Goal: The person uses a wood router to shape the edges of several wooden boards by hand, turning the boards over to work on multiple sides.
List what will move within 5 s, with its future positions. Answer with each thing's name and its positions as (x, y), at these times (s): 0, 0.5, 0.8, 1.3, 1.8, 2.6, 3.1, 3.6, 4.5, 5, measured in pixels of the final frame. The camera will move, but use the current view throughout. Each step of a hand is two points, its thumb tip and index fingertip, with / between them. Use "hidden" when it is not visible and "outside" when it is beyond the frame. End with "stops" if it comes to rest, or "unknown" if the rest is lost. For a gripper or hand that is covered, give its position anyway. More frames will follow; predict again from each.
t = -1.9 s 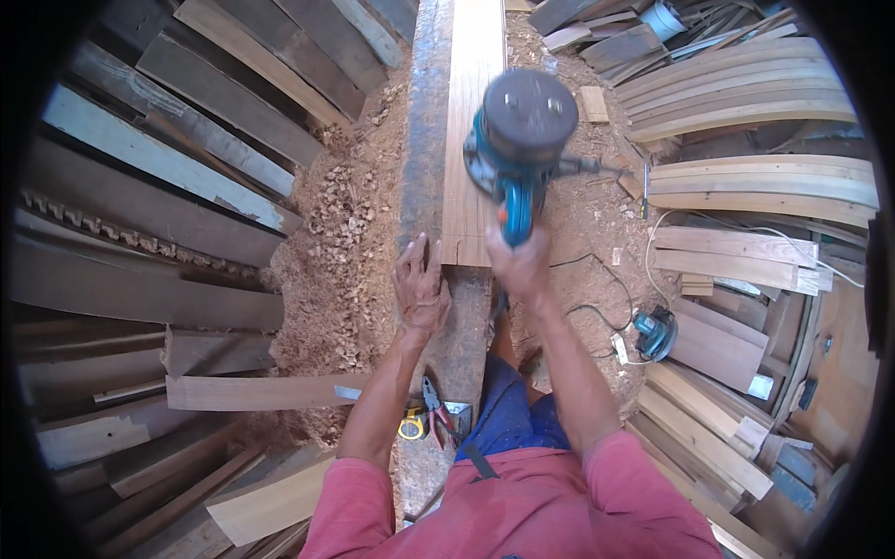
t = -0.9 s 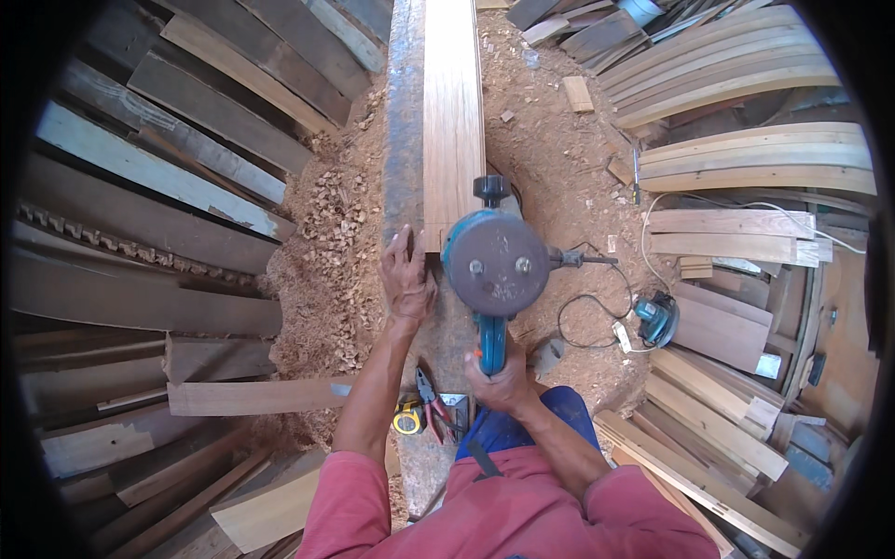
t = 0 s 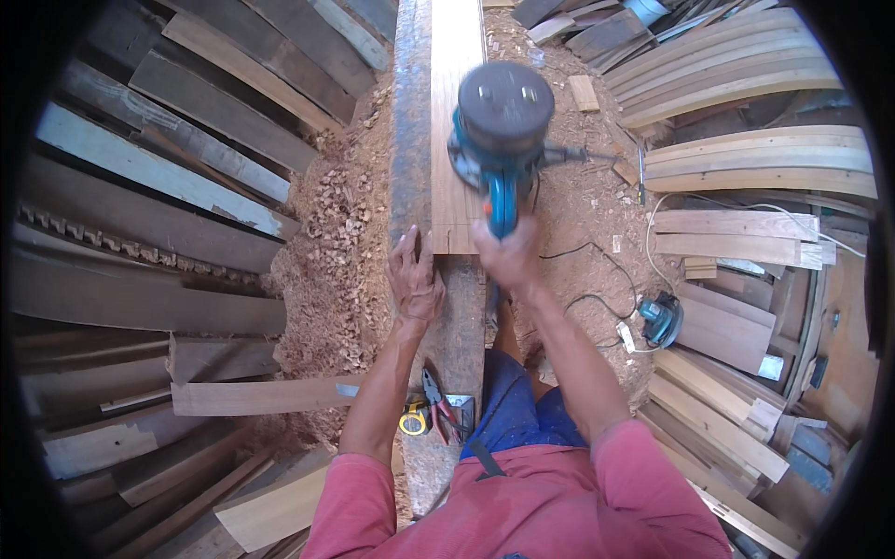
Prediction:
large teal wood router: (501, 133) (495, 99) (497, 260) (498, 192) (494, 28) (494, 276) (493, 104) (492, 5) outside (587, 68)
left hand: (425, 269)/(428, 233) (425, 270)/(429, 239) (428, 267)/(430, 233) (428, 272)/(431, 235) (429, 275)/(432, 239) (430, 272)/(428, 236) (415, 159)/(420, 151) (430, 101)/(425, 113) (434, 105)/(432, 121) (434, 98)/(424, 119)
right hand: (476, 224)/(481, 208) (476, 188)/(482, 172) (478, 341)/(485, 321) (476, 286)/(483, 270) (478, 83)/(478, 75) (472, 359)/(480, 341) (476, 192)/(484, 174) (472, 66)/(479, 56) outside (590, 67)/(591, 72)

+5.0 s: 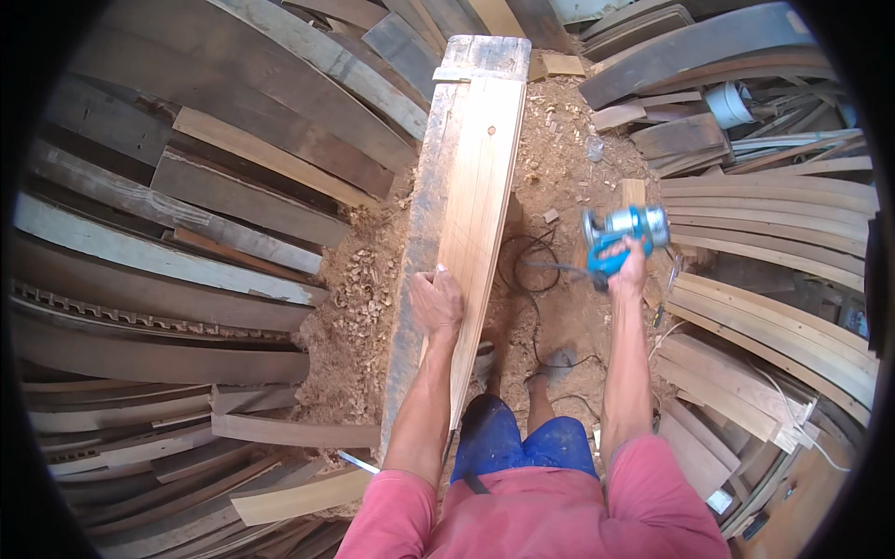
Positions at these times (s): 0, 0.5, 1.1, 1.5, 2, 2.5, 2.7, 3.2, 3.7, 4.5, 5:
large teal wood router: (622, 235) (605, 378) (593, 358) (576, 344) (567, 349) (578, 336) (575, 341) (605, 356) (616, 363) (599, 359) (602, 370)
long pale wooden board: (473, 224) (466, 230) (438, 231) (439, 261) (449, 281) (371, 303) (295, 344) (289, 357) (318, 389) (371, 396) (430, 281)
left hand: (442, 268)/(432, 280) (482, 314)/(439, 275) (425, 331)/(409, 286) (421, 399)/(403, 374) (428, 423)/(404, 411) (348, 424)/(321, 415) (254, 437)/(226, 428) (222, 446)/(167, 434) (252, 461)/(205, 465) (300, 463)/(282, 467) (415, 420)/(400, 399)
right hand: (625, 234)/(624, 242) (610, 377)/(608, 382) (600, 366)/(606, 362) (589, 347)/(588, 346) (579, 349)/(577, 350) (582, 338)/(587, 327) (576, 341)/(582, 329) (610, 353)/(610, 355) (621, 358)/(617, 362) (603, 356)/(605, 356) (610, 368)/(609, 368)

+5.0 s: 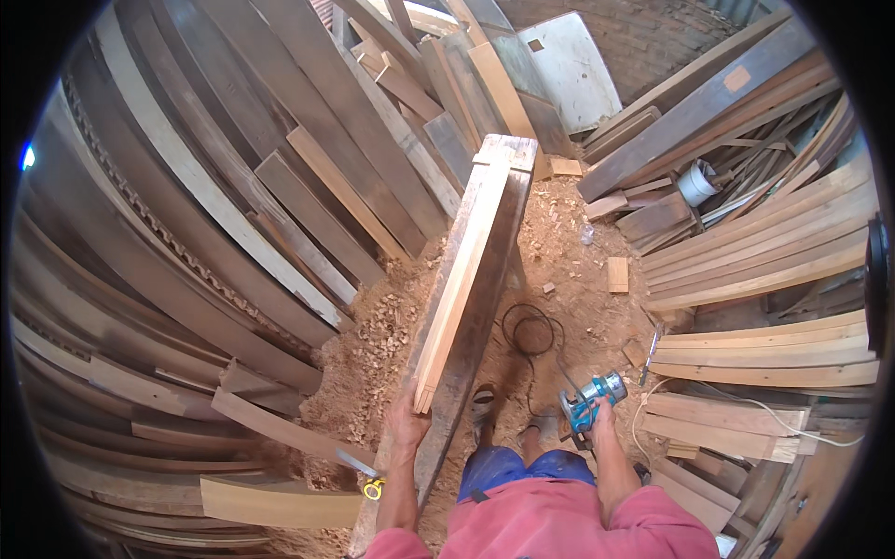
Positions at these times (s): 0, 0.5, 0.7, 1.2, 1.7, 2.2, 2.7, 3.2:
large teal wood router: (592, 400) (584, 403) (571, 401) (568, 396) (552, 382) (518, 407) (507, 399) (473, 413)
long pale wooden board: (464, 273) (457, 272) (450, 270) (477, 283) (482, 293) (478, 311) stops
left hand: (427, 403)/(420, 376) (437, 397)/(417, 364) (435, 392)/(419, 352) (482, 397)/(472, 356) (464, 370)/(446, 344) (443, 390)/(442, 371) (494, 513)/(508, 503) (421, 373)/(425, 363)
right hand: (598, 397)/(598, 398) (589, 401)/(588, 403) (579, 401)/(583, 398) (563, 420)/(571, 410) (534, 439)/(545, 419) (497, 466)/(509, 448) (484, 459)/(495, 444) (439, 466)/(452, 456)

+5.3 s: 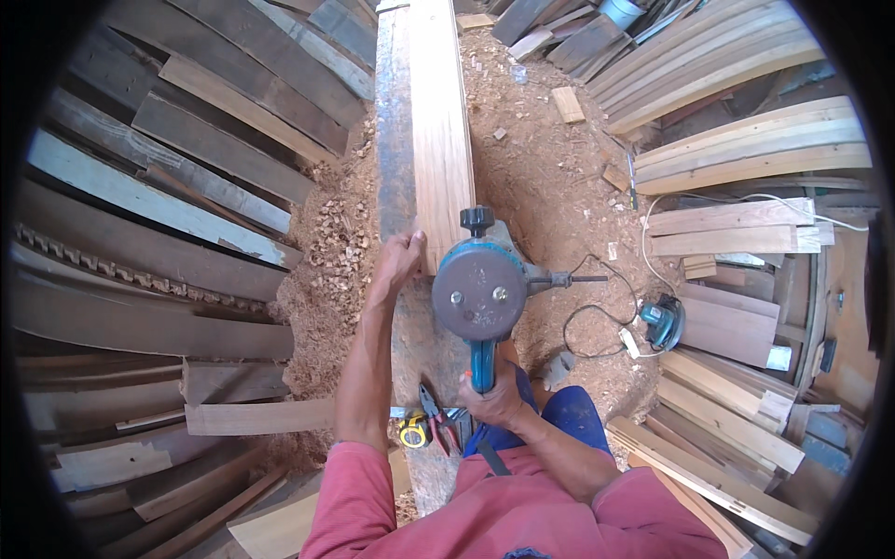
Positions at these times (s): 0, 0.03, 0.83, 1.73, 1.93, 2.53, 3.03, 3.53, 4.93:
large teal wood router: (481, 293) (483, 289) (462, 64) (473, 140) (472, 255) (476, 200) (469, 73) (460, 24) outside
left hand: (419, 233)/(423, 243) (419, 233)/(422, 243) (422, 249)/(420, 256) (414, 245)/(415, 250) (415, 238)/(418, 241) (419, 219)/(420, 211) (424, 129)/(417, 121) stops
right hand: (463, 379)/(470, 363) (463, 375)/(470, 358) (453, 133)/(455, 123) (457, 228)/(459, 213) (462, 337)/(470, 320) (459, 291)/(464, 268) (452, 144)/(460, 131) (447, 78)/(452, 70) outside

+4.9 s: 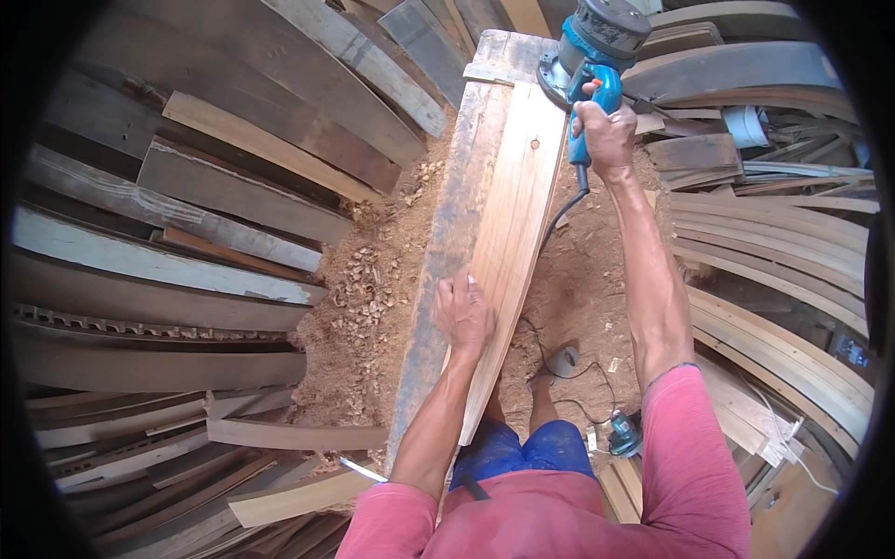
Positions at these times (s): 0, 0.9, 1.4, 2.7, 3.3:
large teal wood router: (593, 56) (608, 280) (604, 294) (598, 318) hidden
long pale wooden board: (509, 238) (509, 238) (509, 238) (475, 265) (472, 316)
left hand: (471, 282)/(466, 267) (451, 278)/(445, 275) (453, 272)/(446, 273) (458, 355)/(447, 310) (439, 453)/(425, 430)
right hand: (581, 106)/(585, 92) (617, 274)/(616, 278) (607, 318)/(605, 315) (564, 357)/(565, 349) (482, 228)/(516, 200)

